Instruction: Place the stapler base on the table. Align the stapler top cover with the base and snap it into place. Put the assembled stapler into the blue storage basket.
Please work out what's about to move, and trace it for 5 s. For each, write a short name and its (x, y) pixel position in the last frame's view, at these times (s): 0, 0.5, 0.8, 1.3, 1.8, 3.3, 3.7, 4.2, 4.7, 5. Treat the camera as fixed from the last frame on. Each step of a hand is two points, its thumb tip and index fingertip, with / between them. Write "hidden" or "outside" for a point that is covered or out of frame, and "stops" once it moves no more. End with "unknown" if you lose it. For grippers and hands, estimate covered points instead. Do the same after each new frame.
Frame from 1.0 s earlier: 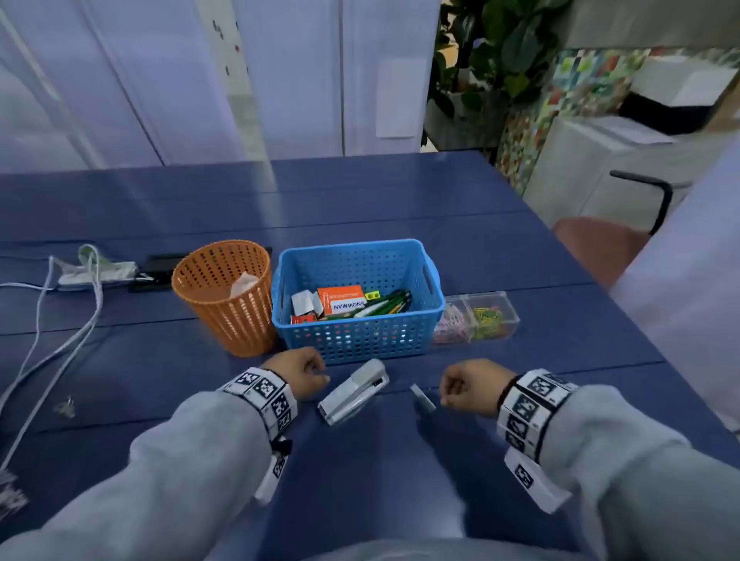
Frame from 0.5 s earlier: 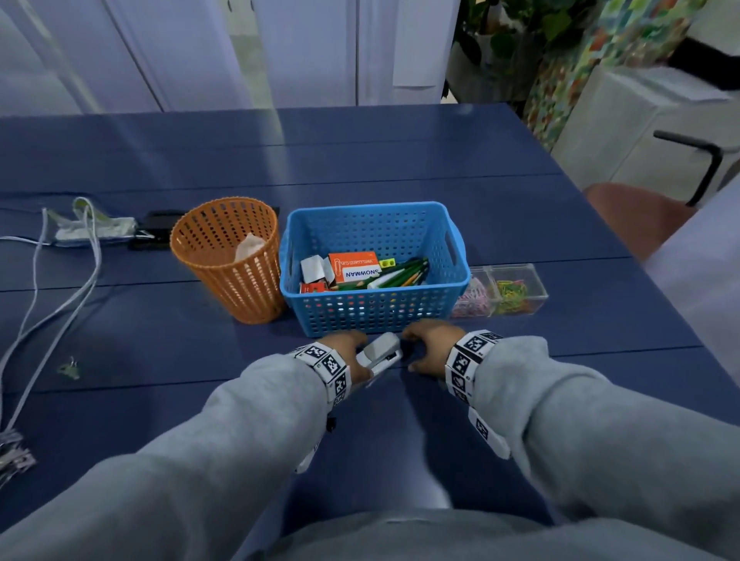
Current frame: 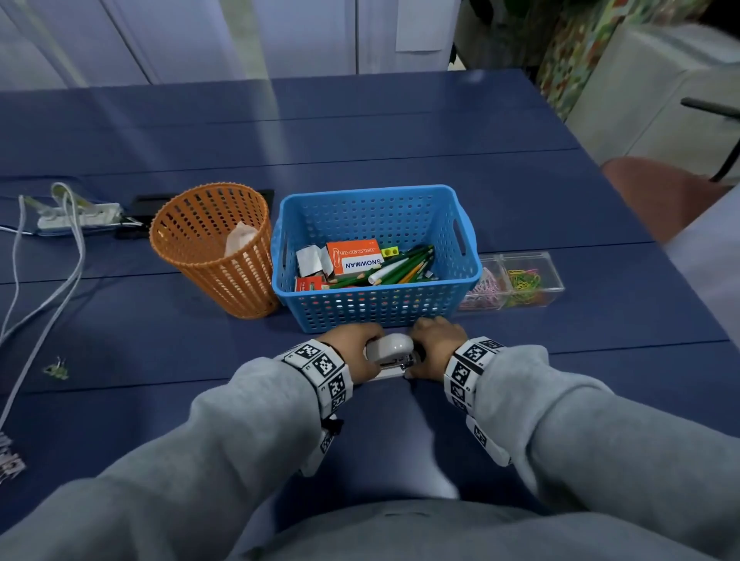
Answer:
white stapler: (391, 354) (369, 371) (361, 374) (379, 373) (378, 372) (380, 374) (373, 375) (367, 373) (369, 370) (393, 362)
left hand: (379, 364)/(384, 346) (322, 366)/(319, 353) (295, 382)/(293, 374) (361, 382)/(369, 358) (361, 382)/(366, 360) (361, 383)/(366, 359) (361, 383)/(366, 360) (322, 390)/(326, 362) (326, 366)/(323, 345) (390, 369)/(389, 339)
right hand: (403, 373)/(403, 342) (415, 382)/(412, 356) (413, 383)/(411, 355) (440, 386)/(441, 348) (430, 393)/(451, 368) (407, 358)/(409, 349) (398, 370)/(392, 361) (415, 373)/(413, 364) (418, 376)/(417, 364) (418, 378)/(422, 362)

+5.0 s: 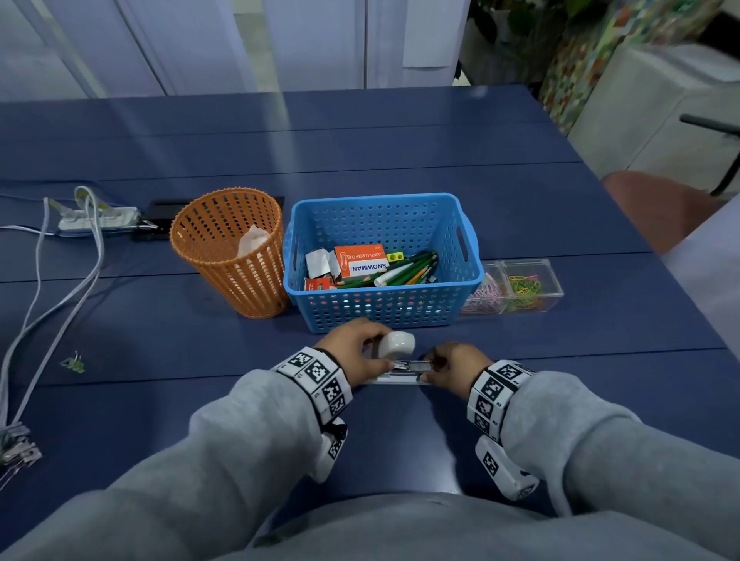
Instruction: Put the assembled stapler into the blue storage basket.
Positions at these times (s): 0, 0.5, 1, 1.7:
left hand: (394, 367)/(393, 339) (394, 378)/(405, 354) (383, 382)/(386, 368) (386, 370)/(394, 350)
right hand: (420, 378)/(424, 363) (419, 391)/(431, 371) (416, 361)/(423, 369) (421, 351)/(433, 363)

